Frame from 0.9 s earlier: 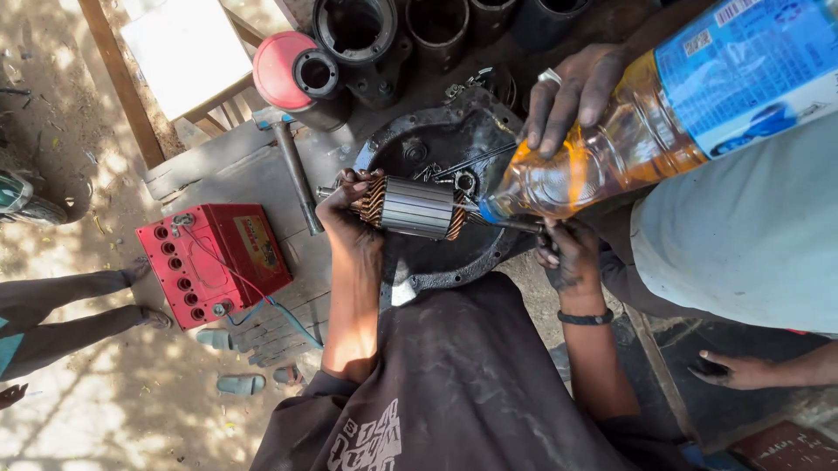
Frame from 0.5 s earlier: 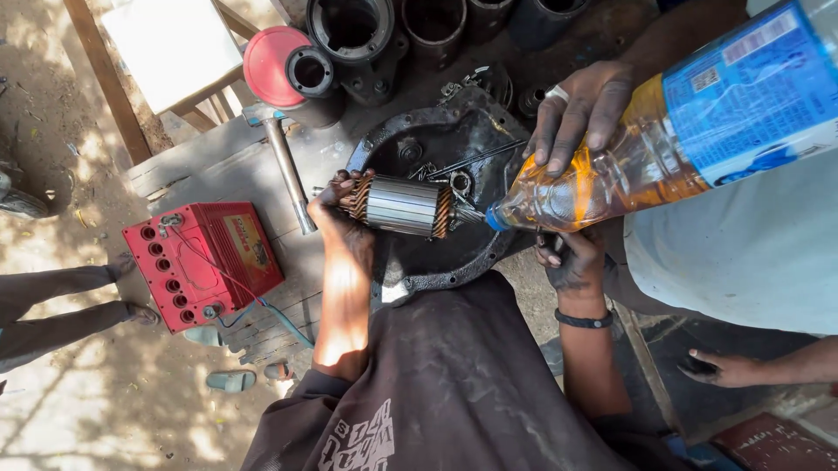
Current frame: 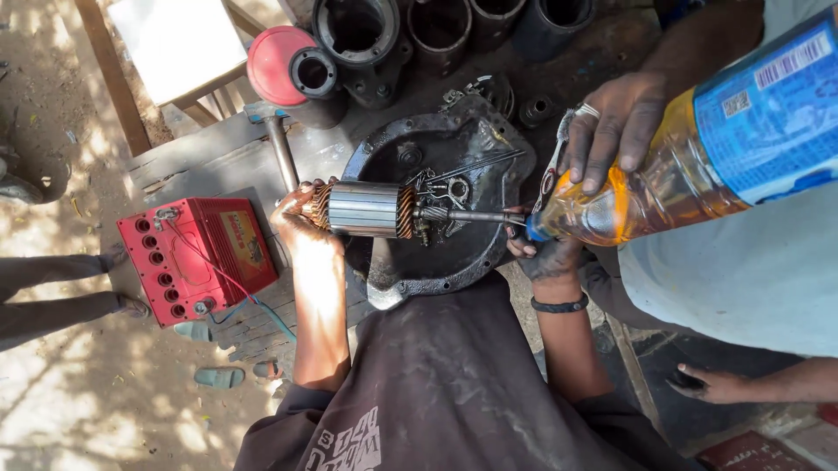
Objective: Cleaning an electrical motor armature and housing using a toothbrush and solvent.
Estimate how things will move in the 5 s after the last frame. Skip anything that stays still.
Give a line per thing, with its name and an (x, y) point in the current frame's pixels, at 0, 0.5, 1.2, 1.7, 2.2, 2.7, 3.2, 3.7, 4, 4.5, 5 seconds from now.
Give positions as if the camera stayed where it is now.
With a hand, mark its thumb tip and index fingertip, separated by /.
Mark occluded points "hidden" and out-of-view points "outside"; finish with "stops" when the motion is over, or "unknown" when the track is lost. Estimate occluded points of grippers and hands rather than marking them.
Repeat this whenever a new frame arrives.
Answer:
motor armature with copper windings: (365, 209) (358, 222) (409, 221) (428, 224) (432, 219) (460, 228) (469, 226) (449, 216) (452, 222) (464, 228) (466, 229)
toothbrush: (551, 170) (535, 162) (496, 140) hidden hidden hidden hidden hidden (609, 227) (602, 213) (596, 218)
left hand: (303, 192)/(304, 189) (296, 209)/(295, 210) (354, 207)/(354, 200) (376, 216)/(371, 207) (370, 244)/(354, 220) (403, 236)/(394, 217) (435, 234)/(421, 216) (418, 218)/(397, 186) (420, 213)/(390, 195) (402, 188)/(407, 202) (365, 189)/(397, 197)
right hand: (571, 207)/(518, 212) (565, 192)/(526, 185) (590, 208)/(537, 202) (602, 201)/(558, 189) (570, 201)/(563, 189) (567, 227)/(573, 219) (571, 209)/(564, 210) (572, 222)/(574, 220) (578, 227)/(582, 238) (571, 236)/(576, 247) (567, 239)/(573, 253)

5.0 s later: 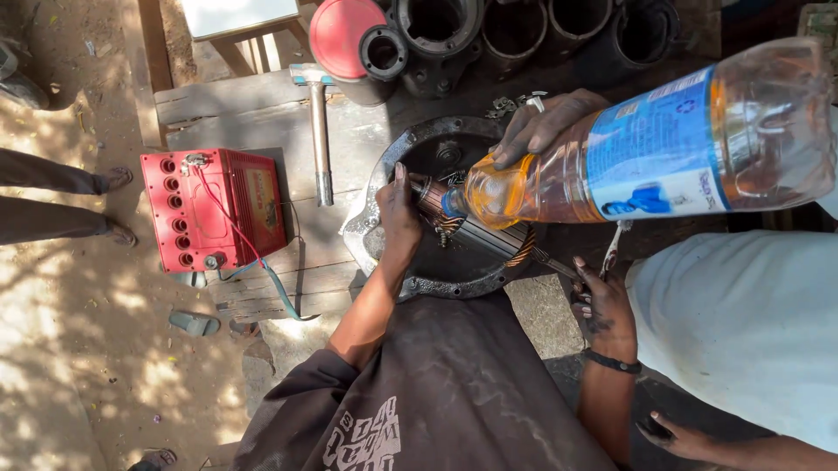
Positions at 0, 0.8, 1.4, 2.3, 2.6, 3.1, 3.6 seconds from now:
motor armature with copper windings: (487, 232) (491, 232) (475, 231) (427, 217) (437, 216) (461, 240) (420, 218)
toothbrush: (613, 249) (615, 247) (599, 240) (499, 194) (525, 214) (576, 220) (512, 199)
left hand: (401, 169)/(426, 184) (410, 168)/(435, 187) (417, 175)/(428, 188) (447, 184)/(432, 231) (479, 215)/(447, 237) (379, 264)/(372, 281) (348, 247)/(361, 265)
right hand: (580, 262)/(582, 277) (581, 264)/(581, 272) (560, 260)/(560, 277) (486, 224)/(477, 225) (506, 238)/(498, 238) (544, 229)/(517, 207) (480, 196)/(471, 187)

